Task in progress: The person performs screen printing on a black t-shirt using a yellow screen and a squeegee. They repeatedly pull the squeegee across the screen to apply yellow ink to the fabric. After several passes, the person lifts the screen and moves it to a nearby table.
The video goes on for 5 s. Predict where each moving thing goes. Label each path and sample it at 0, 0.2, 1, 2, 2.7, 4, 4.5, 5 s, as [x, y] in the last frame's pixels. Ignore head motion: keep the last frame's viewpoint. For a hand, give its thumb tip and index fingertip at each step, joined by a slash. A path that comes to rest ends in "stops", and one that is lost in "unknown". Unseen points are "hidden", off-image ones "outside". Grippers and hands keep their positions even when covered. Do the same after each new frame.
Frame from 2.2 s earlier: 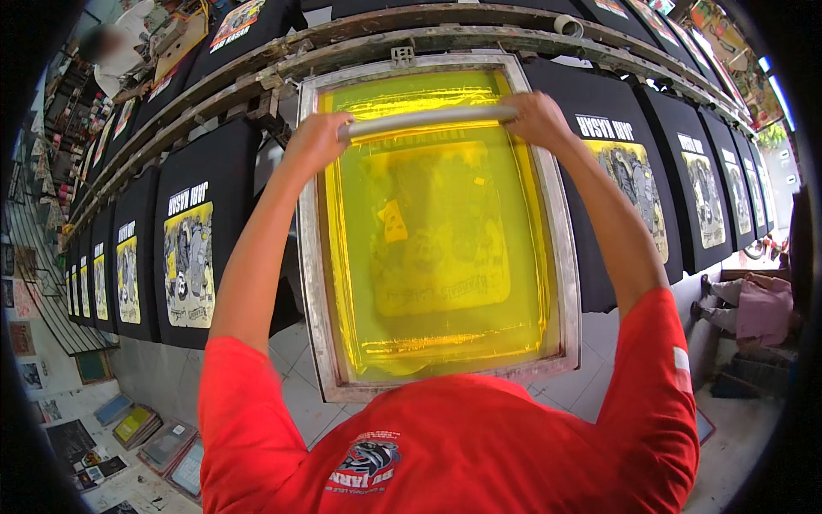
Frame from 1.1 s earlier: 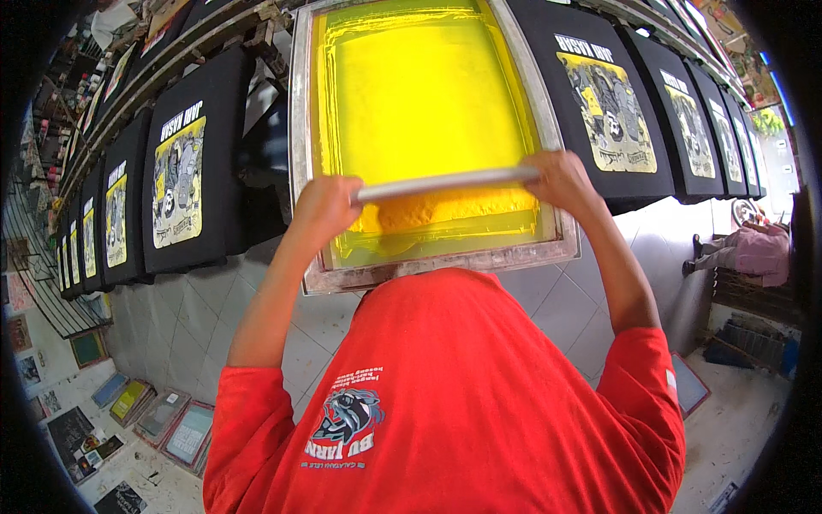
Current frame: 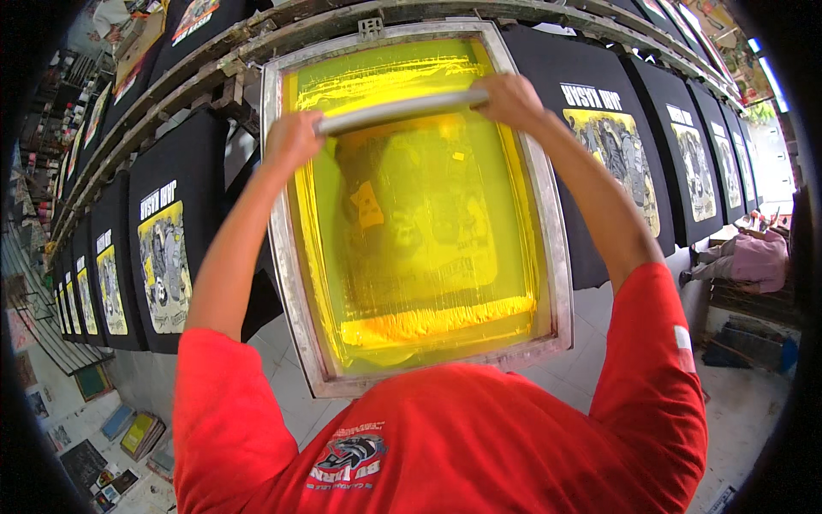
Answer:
aluminum squeegee: [401, 108] [401, 112] [441, 360] [432, 301] [390, 74] [440, 328] [437, 350] [293, 396]
yellow printing screen with metal frame: [414, 206] [414, 206] [414, 206] [414, 206] [414, 206] [412, 184] [408, 189] [251, 260]
left hand: [318, 139]/[322, 121] [315, 149]/[315, 132] [364, 378]/[365, 366] [348, 315]/[354, 300] [310, 105]/[308, 92] [308, 336]/[294, 329] [290, 349]/[296, 347] [193, 387]/[201, 385]
right hand: [480, 111]/[476, 92] [495, 112]/[494, 96] [524, 346]/[520, 331] [524, 297]/[514, 269] [478, 73]/[478, 58] [562, 300]/[572, 289] [575, 299]/[572, 298] [392, 370]/[404, 363]

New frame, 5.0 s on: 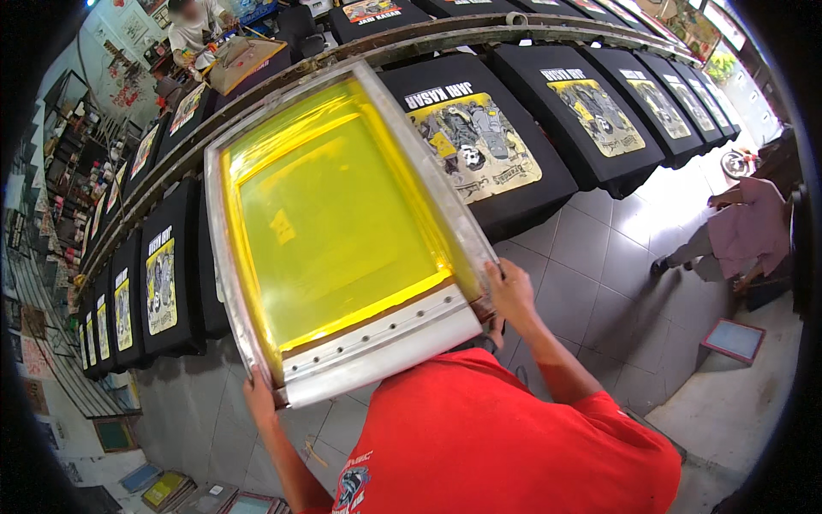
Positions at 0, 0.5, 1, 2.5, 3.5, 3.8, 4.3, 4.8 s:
aluminum squeegee: [383, 347] [312, 368] [288, 346] [273, 341] [251, 284] [241, 162] [257, 235] [263, 300]
yellow printing screen with metal frame: [337, 225] [280, 253] [279, 237] [284, 236] [266, 245] stops
left hand: [255, 363]/[262, 371] [218, 377]/[229, 388] [203, 346]/[214, 356] [197, 346]/[212, 343] [204, 299]/[206, 290] [208, 192]/[207, 186] [216, 260]/[215, 248] [217, 321]/[218, 312]
right hand: [491, 262]/[497, 267] [394, 299]/[407, 305] [375, 286]/[389, 292] [317, 355]/[306, 331] [291, 264]/[290, 251] [283, 147]/[283, 136] [304, 221]/[300, 207] [307, 289]/[307, 276]

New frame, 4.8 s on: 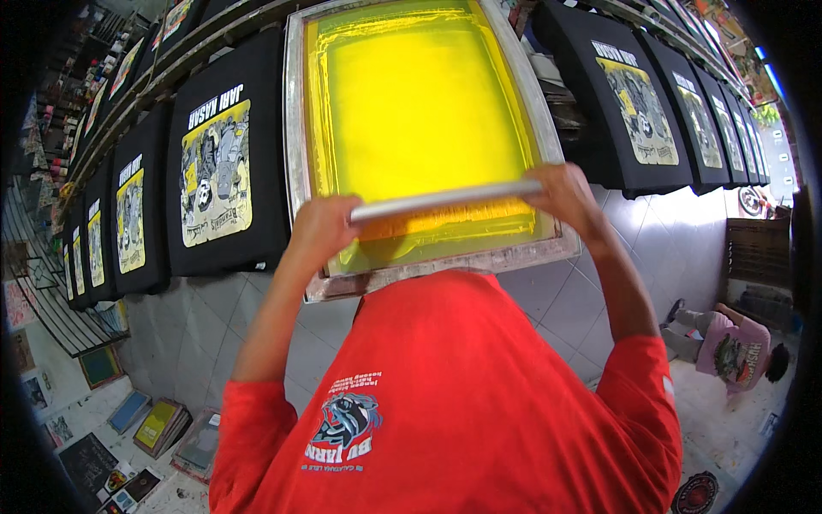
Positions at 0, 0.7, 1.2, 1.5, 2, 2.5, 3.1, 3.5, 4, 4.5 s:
aluminum squeegee: [446, 199] [437, 201] [404, 37] [423, 105] [436, 256] [419, 102] [412, 49] [445, 245] [444, 250] [432, 265]
left hand: [359, 224]/[360, 210] [353, 207]/[357, 194] [338, 61]/[336, 52] [328, 132]/[328, 117] [359, 261]/[363, 248] [341, 117]/[346, 101] [328, 76]/[327, 67] [367, 275]/[370, 249] [315, 250]/[296, 242] [272, 253]/[283, 262]
right hand: [531, 198]/[529, 183] [524, 199]/[513, 171] [474, 41]/[469, 28] [505, 107]/[506, 95] [528, 253]/[521, 229] [497, 101]/[488, 80] [491, 57]/[489, 44] [529, 247]/[527, 223] [565, 215]/[574, 203] [577, 209]/[568, 218]

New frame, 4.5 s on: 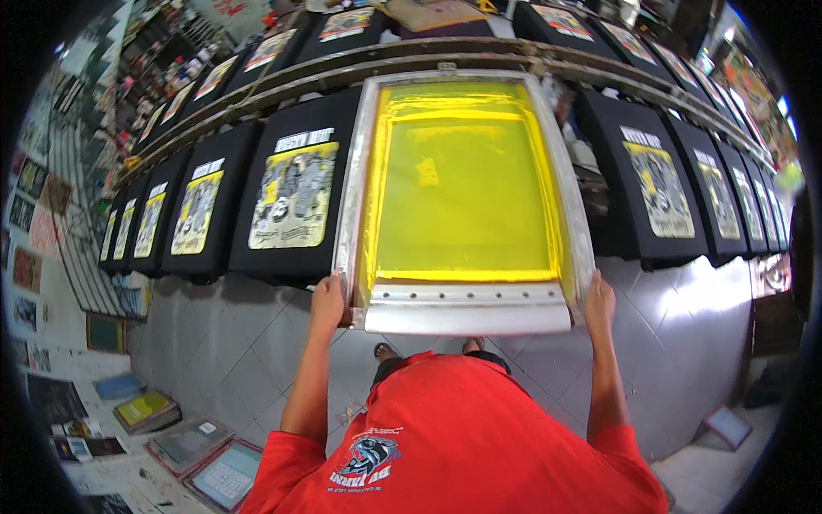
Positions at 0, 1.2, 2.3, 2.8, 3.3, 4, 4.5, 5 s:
aluminum squeegee: [467, 308] [283, 298] [382, 319] [465, 304] [476, 297] stops
yellow printing screen with metal frame: [465, 193] [302, 200] [395, 202] [458, 194] [467, 190] [472, 191] [476, 188] [468, 184]
left hand: [333, 272]/[338, 284] [214, 268]/[223, 279] [271, 281]/[279, 287] [324, 271]/[328, 279] [343, 267]/[346, 282] [356, 269]/[354, 281] [369, 270]/[367, 279] [341, 286]/[354, 286]
right hand: [595, 272]/[588, 283] [392, 273]/[398, 287] [520, 293]/[518, 301] [582, 268]/[576, 283] [591, 266]/[585, 278] [597, 270]/[590, 281] [597, 269]/[589, 283] [585, 285]/[578, 284]

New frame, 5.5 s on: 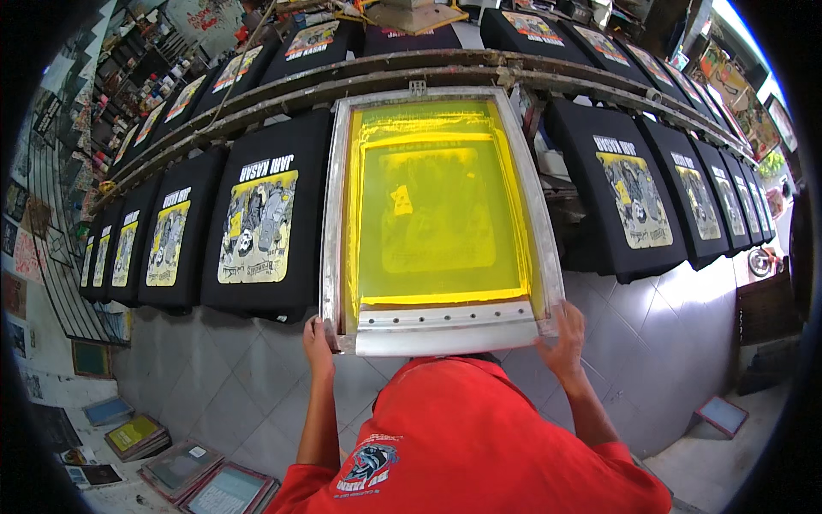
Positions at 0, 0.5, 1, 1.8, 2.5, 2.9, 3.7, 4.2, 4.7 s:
aluminum squeegee: [446, 329] [448, 311] [433, 133] [440, 261] [439, 134] [444, 282] [435, 174] [431, 122] [443, 243]
left hand: [314, 320]/[319, 316] [374, 323]/[366, 282] [368, 147]/[370, 140] [390, 309]/[386, 286] [384, 145]/[384, 136] [365, 293]/[378, 272] [371, 184]/[377, 170] [374, 136]/[374, 127] [367, 257]/[379, 237]
right hand: [542, 328]/[549, 308] [527, 319]/[523, 296] [495, 139]/[492, 128] [493, 209]/[480, 200] [495, 141]/[491, 130] [521, 284]/[517, 267] [495, 179]/[491, 165] [488, 130]/[487, 117] [517, 248]/[510, 229]

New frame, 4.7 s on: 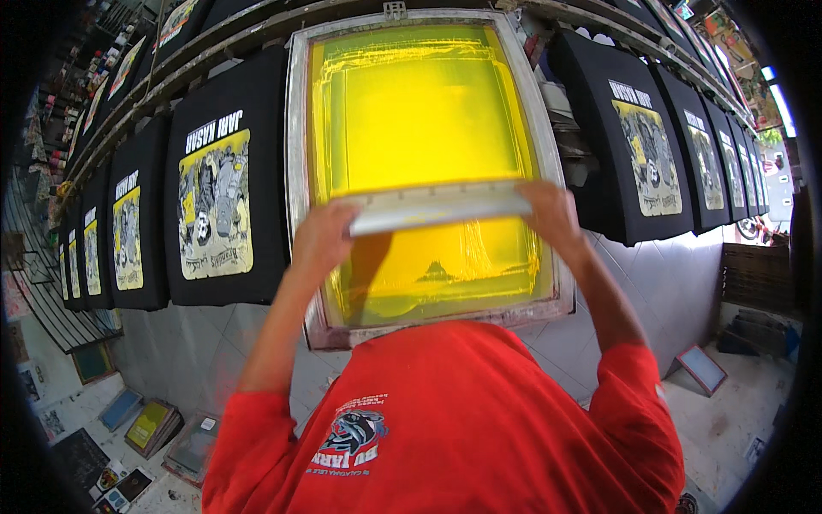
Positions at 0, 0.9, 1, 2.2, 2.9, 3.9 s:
aluminum squeegee: [437, 207] [442, 299] [439, 294] [446, 304] [442, 317] [440, 293]
left hand: [346, 233]/[359, 208] [352, 317]/[367, 299] [353, 311]/[366, 293] [351, 319]/[361, 297] [367, 330]/[369, 315] [362, 305]/[367, 287]
right hand: [524, 213]/[518, 192] [527, 308]/[520, 285] [527, 303]/[519, 279] [539, 303]/[531, 279] [525, 315]/[523, 293] [526, 294]/[520, 269]

